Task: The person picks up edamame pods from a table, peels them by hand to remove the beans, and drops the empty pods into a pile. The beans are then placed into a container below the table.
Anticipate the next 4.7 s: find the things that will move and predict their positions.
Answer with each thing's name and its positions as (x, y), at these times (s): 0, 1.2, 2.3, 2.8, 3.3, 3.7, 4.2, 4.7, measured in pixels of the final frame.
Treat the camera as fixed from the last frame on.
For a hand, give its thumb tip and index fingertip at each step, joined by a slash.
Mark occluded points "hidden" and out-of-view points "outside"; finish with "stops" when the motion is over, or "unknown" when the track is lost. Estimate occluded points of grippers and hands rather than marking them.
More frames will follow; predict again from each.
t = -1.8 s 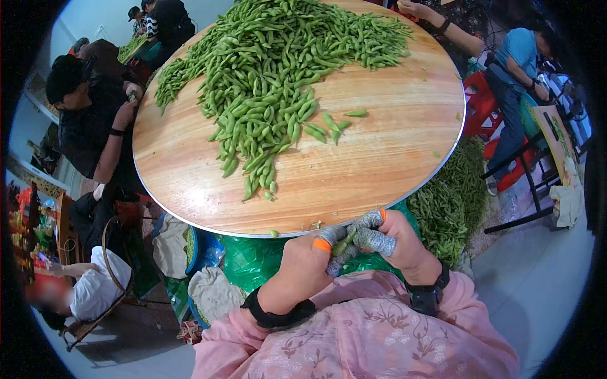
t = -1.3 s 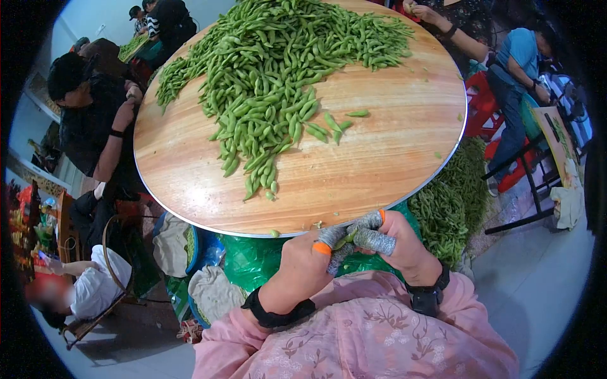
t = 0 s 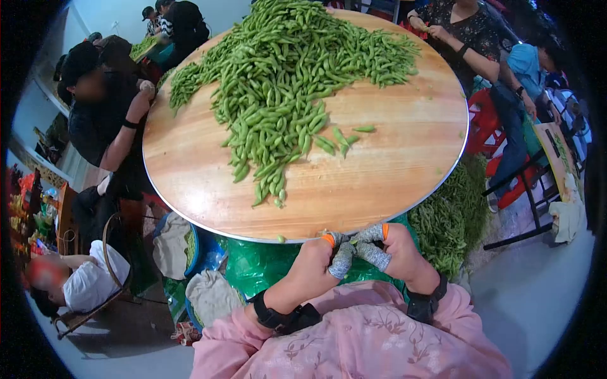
green edamame pod: (349, 241) (422, 222) hidden hidden hidden hidden hidden hidden
green edamame pod: hidden hidden hidden hidden (249, 190) (328, 227) (334, 234) (340, 240)
left hand: (347, 248)/(345, 252) (285, 211)/(279, 197) (293, 214)/(288, 199) (264, 198)/(260, 192) (253, 187)/(250, 179) (320, 233)/(320, 213) (334, 240)/(333, 239) (339, 251)/(338, 244)
right hand: (358, 250)/(350, 241) (430, 220)/(429, 226) (434, 225)/(435, 220) (418, 234)/(415, 227) (361, 235)/(354, 226) (340, 226)/(328, 214) (347, 233)/(337, 229) (347, 236)/(340, 238)

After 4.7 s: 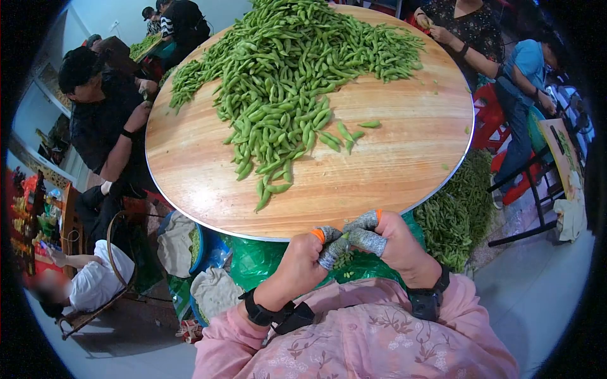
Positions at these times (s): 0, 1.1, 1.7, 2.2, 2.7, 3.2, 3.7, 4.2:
green edamame pod: (345, 239) (345, 248) (373, 245) hidden hidden hidden hidden hidden
green edamame pod: (278, 188) (278, 188) (278, 188) (279, 188) (347, 231) (352, 230) (354, 234) (351, 236)
left hand: (344, 250)/(344, 243) (341, 251)/(344, 241) (347, 264)/(352, 252) (277, 189)/(269, 184) (346, 245)/(347, 232) (340, 246)/(338, 234) (339, 253)/(340, 239) (350, 247)/(346, 245)
right hand: (353, 234)/(346, 236) (355, 250)/(345, 244) (381, 241)/(374, 236) (425, 222)/(423, 214) (359, 229)/(349, 222) (365, 235)/(356, 234) (360, 238)/(353, 238) (358, 242)/(357, 243)

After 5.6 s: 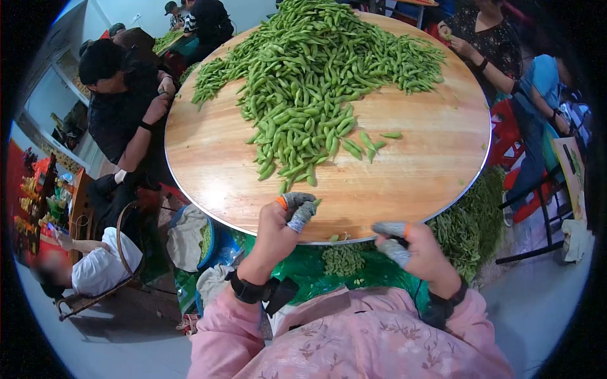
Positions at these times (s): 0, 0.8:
green edamame pod: (312, 204) (353, 256)
left hand: (311, 208)/(310, 201) (355, 230)/(367, 262)
right hand: (385, 247)/(379, 233) (377, 240)/(371, 222)

